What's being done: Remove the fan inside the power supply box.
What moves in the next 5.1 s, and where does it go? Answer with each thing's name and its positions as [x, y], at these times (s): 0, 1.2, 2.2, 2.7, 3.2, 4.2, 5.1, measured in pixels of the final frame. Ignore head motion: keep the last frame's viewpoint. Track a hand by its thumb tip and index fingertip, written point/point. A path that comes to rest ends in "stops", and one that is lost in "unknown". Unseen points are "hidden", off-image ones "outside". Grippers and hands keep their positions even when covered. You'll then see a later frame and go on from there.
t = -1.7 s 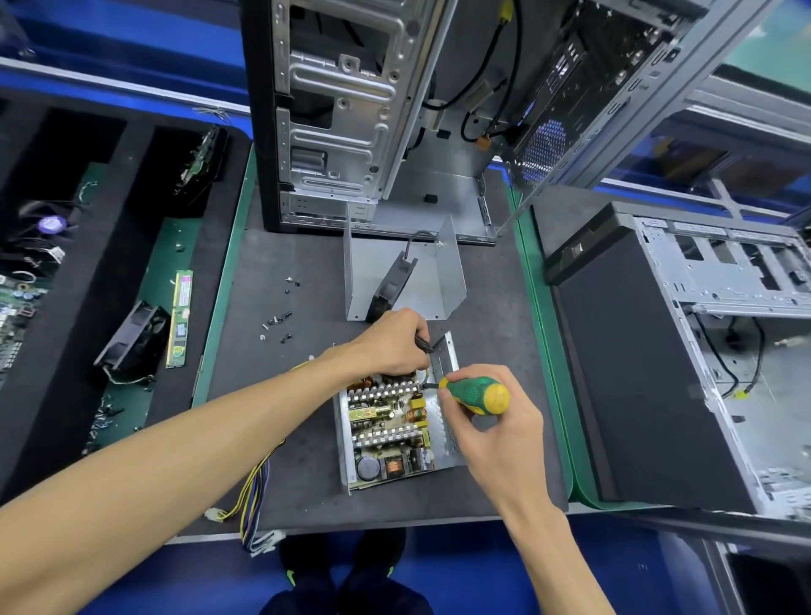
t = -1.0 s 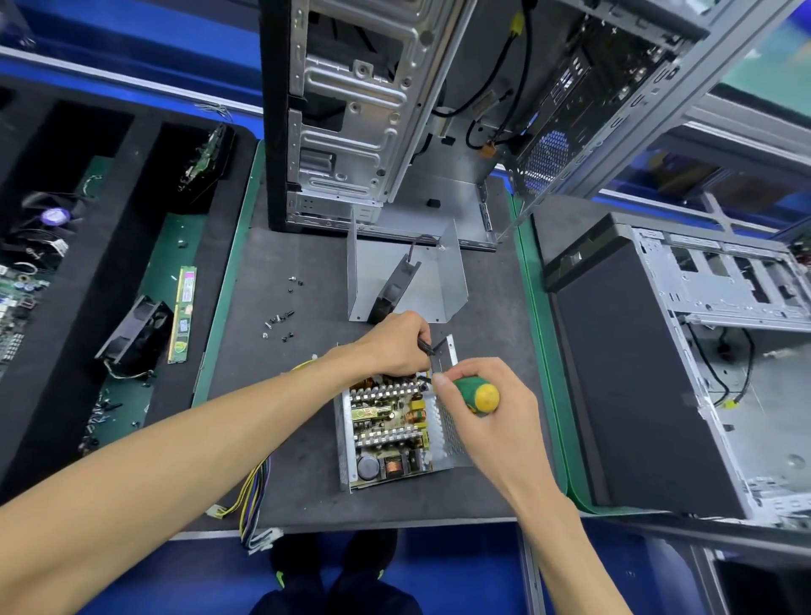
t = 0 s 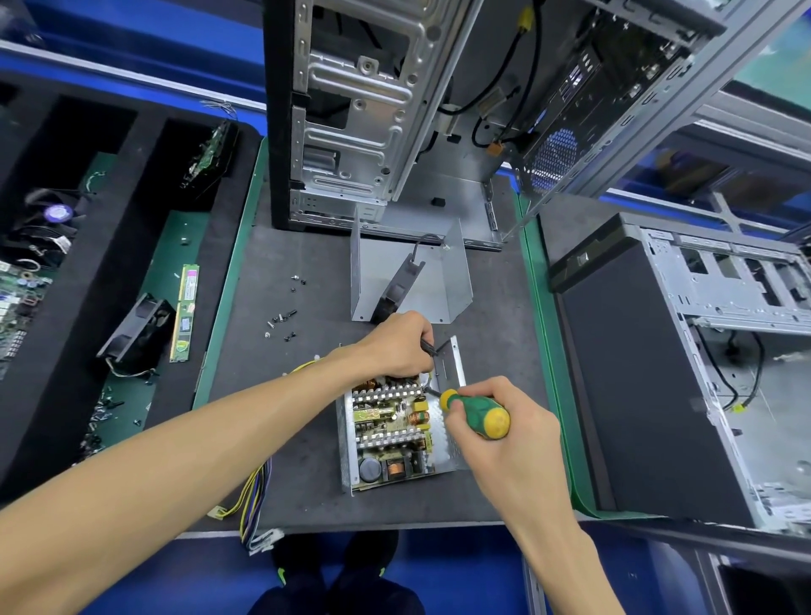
green and yellow screwdriver: [469, 410] [467, 408] [465, 408] [463, 404] [482, 393] [526, 290] [452, 337]
vented metal power supply base: [440, 434] [439, 435] [442, 438] [439, 437] [449, 434] [448, 414] [448, 414]
left hand: [421, 362]/[425, 360] [422, 362]/[425, 361] [424, 363]/[431, 359] [426, 363]/[429, 360] [428, 358]/[437, 353] [315, 274]/[304, 305] [350, 337]/[345, 352]
right hand: [451, 407]/[459, 406] [437, 396]/[460, 410] [456, 392]/[461, 360] [435, 383]/[448, 354] [472, 382]/[483, 367] [564, 271]/[567, 265] [468, 282]/[447, 295]

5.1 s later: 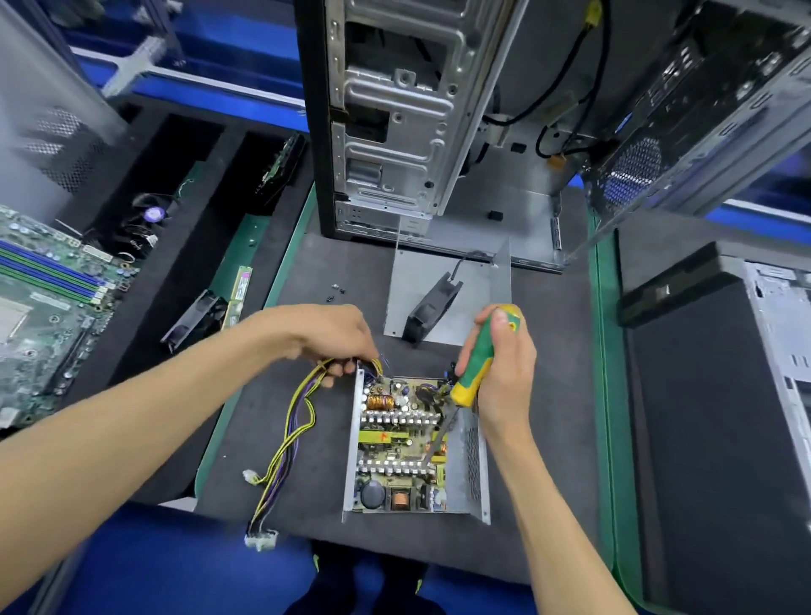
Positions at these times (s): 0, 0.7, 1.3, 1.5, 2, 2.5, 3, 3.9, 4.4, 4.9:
green and yellow screwdriver: [474, 370] [474, 380] [480, 396] [483, 393] [491, 465] [502, 347] [482, 359] [478, 361] [438, 363] [427, 368]
power supply circuit board with wire bundle: [400, 445] [398, 444] [400, 459] [407, 451] [408, 457] [417, 461] stops
vented metal power supply base: [456, 457] [466, 468] [463, 497] [464, 492] [431, 524] [444, 506] stops
left hand: [375, 353]/[367, 367] [325, 390]/[338, 409] [410, 347]/[393, 354] [377, 409]/[371, 419] [424, 452]/[378, 423] [460, 531]/[386, 417] [462, 536]/[374, 453] [460, 536]/[371, 457] [464, 532]/[371, 456] [462, 535]/[378, 440]
right hand: [498, 311]/[474, 323] [487, 316]/[468, 337] [492, 332]/[475, 353] [508, 333]/[491, 354] [549, 427]/[532, 430] [539, 309]/[540, 310] [489, 332]/[498, 322] [479, 340]/[491, 327] [452, 295]/[449, 311] [408, 329]/[431, 313]

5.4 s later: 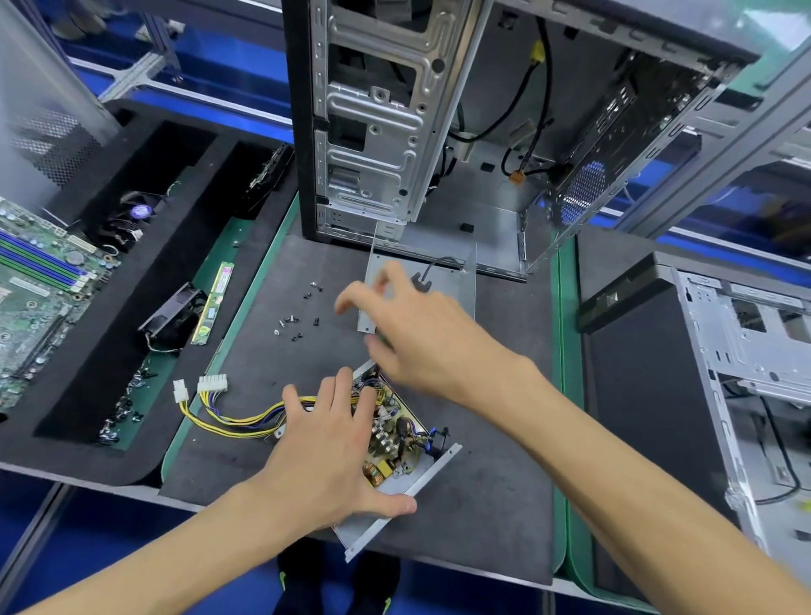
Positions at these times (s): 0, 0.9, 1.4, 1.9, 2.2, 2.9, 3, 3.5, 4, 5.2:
green and yellow screwdriver: [384, 345] [429, 341] [435, 353] [412, 354] [399, 351] [388, 341] [383, 345] [381, 337] [449, 326] [452, 365]
power supply circuit board with wire bundle: [383, 449] [382, 449] [378, 450] [378, 448] [379, 448] [380, 448] [380, 449] [380, 448] [377, 450] [365, 450]
vented metal power supply base: [397, 483] [395, 484] [393, 485] [394, 484] [394, 484] [394, 484] [393, 485] [394, 485] [394, 485] [383, 492]
left hand: [415, 512]/[343, 430] [416, 509]/[345, 434] [415, 505]/[344, 432] [417, 507]/[345, 432] [418, 503]/[350, 416] [415, 504]/[354, 410] [415, 504]/[354, 412] [415, 503]/[363, 396] [413, 499]/[352, 423] [355, 426]/[364, 398]
right hand: [369, 329]/[354, 303] [428, 328]/[434, 333] [437, 337]/[443, 344] [406, 316]/[444, 337] [401, 313]/[424, 317] [373, 319]/[370, 284] [378, 341]/[347, 300] [363, 330]/[352, 304] [425, 313]/[441, 325] [418, 363]/[417, 362]

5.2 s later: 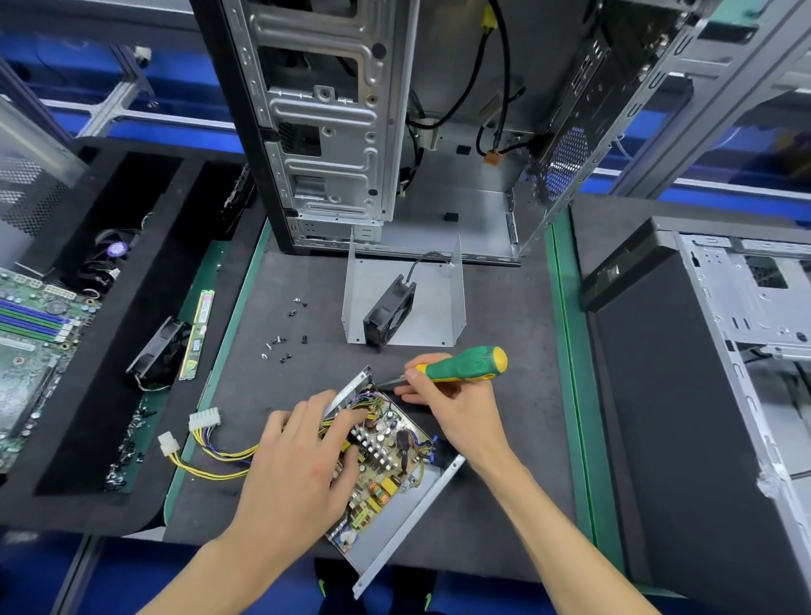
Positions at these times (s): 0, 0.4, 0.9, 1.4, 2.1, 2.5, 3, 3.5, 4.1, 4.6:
green and yellow screwdriver: [447, 369] [440, 371] [411, 379] [470, 371] [512, 386] [517, 450] [469, 493] [480, 479] [558, 494] [651, 545]
power supply circuit board with wire bundle: [370, 467] [369, 467] [370, 466] [363, 469] [354, 470] [354, 470] [369, 484] [373, 456] [400, 453] [358, 449]
vented metal power supply base: [392, 511] [391, 512] [392, 511] [391, 511] [391, 511] [391, 511] [392, 517] [418, 471] [460, 489] [527, 482]
left hand: [351, 448]/[358, 416] [351, 448]/[358, 416] [349, 451]/[357, 417] [343, 419]/[349, 387] [312, 327]/[302, 335] [378, 421]/[353, 380] [369, 500]/[384, 449] [383, 482]/[393, 394] [379, 457]/[397, 371] [386, 462]/[387, 384]
right hand: [411, 372]/[410, 371] [404, 376]/[402, 372] [391, 405]/[382, 387] [420, 385]/[427, 370] [491, 384]/[512, 410] [466, 431]/[498, 468] [413, 478]/[433, 480] [416, 481]/[438, 465] [503, 487]/[499, 488] [588, 513]/[599, 539]

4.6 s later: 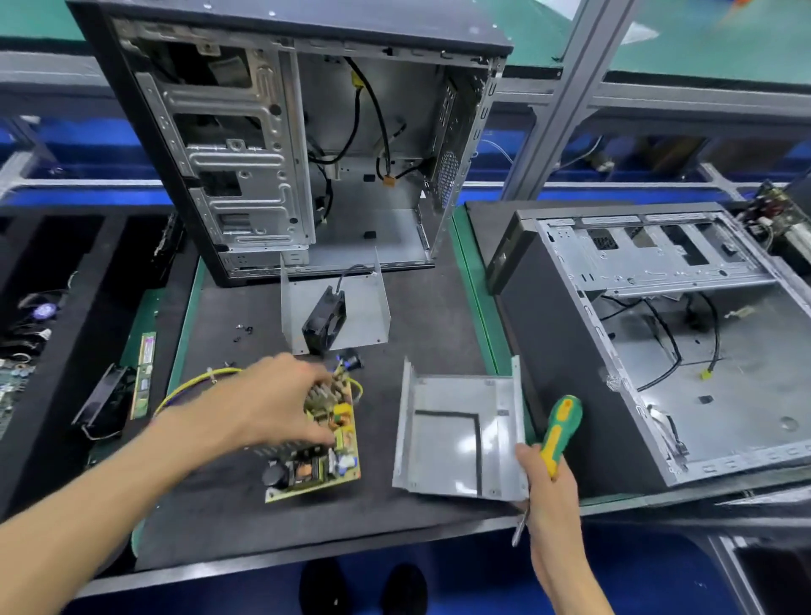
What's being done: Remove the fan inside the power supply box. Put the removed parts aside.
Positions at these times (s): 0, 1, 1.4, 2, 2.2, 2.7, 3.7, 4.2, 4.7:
green and yellow screwdriver: [553, 454] [497, 380] [500, 380] [485, 360] [480, 352] [276, 417] [53, 553] outside hidden
vented metal power supply base: [459, 434] [429, 394] [429, 394] [423, 393] stops
left hand: [337, 440]/[330, 379] [221, 411]/[219, 440] [232, 432]/[218, 445] [304, 423]/[232, 389] [298, 424]/[232, 392] [68, 489]/[86, 473] outside outside unknown
right hand: [505, 443]/[518, 463] [474, 393]/[488, 397] [472, 374]/[488, 399] [468, 370]/[486, 379] [469, 361]/[480, 380] [250, 419]/[258, 442] [33, 552]/[23, 564] outside unknown

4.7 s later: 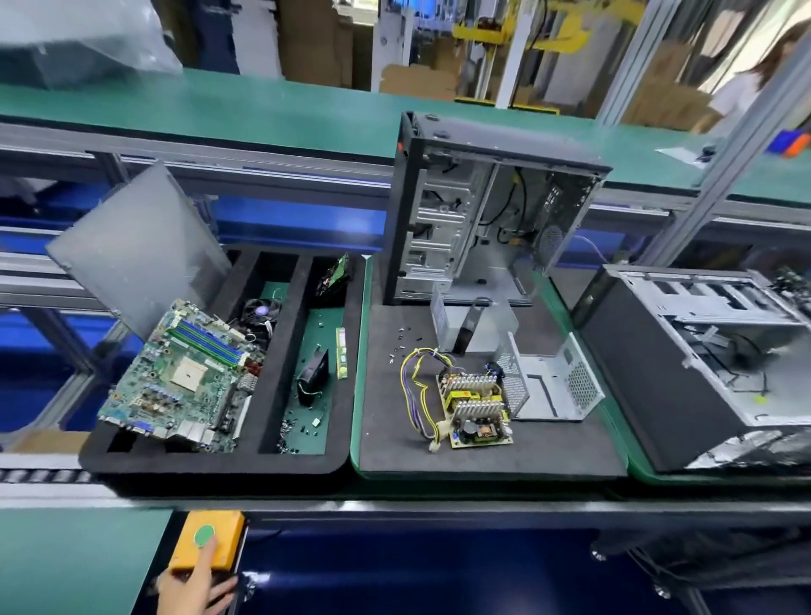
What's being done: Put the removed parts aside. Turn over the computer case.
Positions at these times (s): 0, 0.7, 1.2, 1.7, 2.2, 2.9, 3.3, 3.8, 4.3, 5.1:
green and yellow screwdriver: hidden hidden hidden hidden [452, 448] [466, 383] [463, 379] [513, 341] [489, 285] [499, 255]
open black computer case with silver interior: [710, 361] [710, 361] [710, 361] [710, 361] [710, 361] [710, 361] [710, 361] [379, 300] [432, 206] [435, 148]

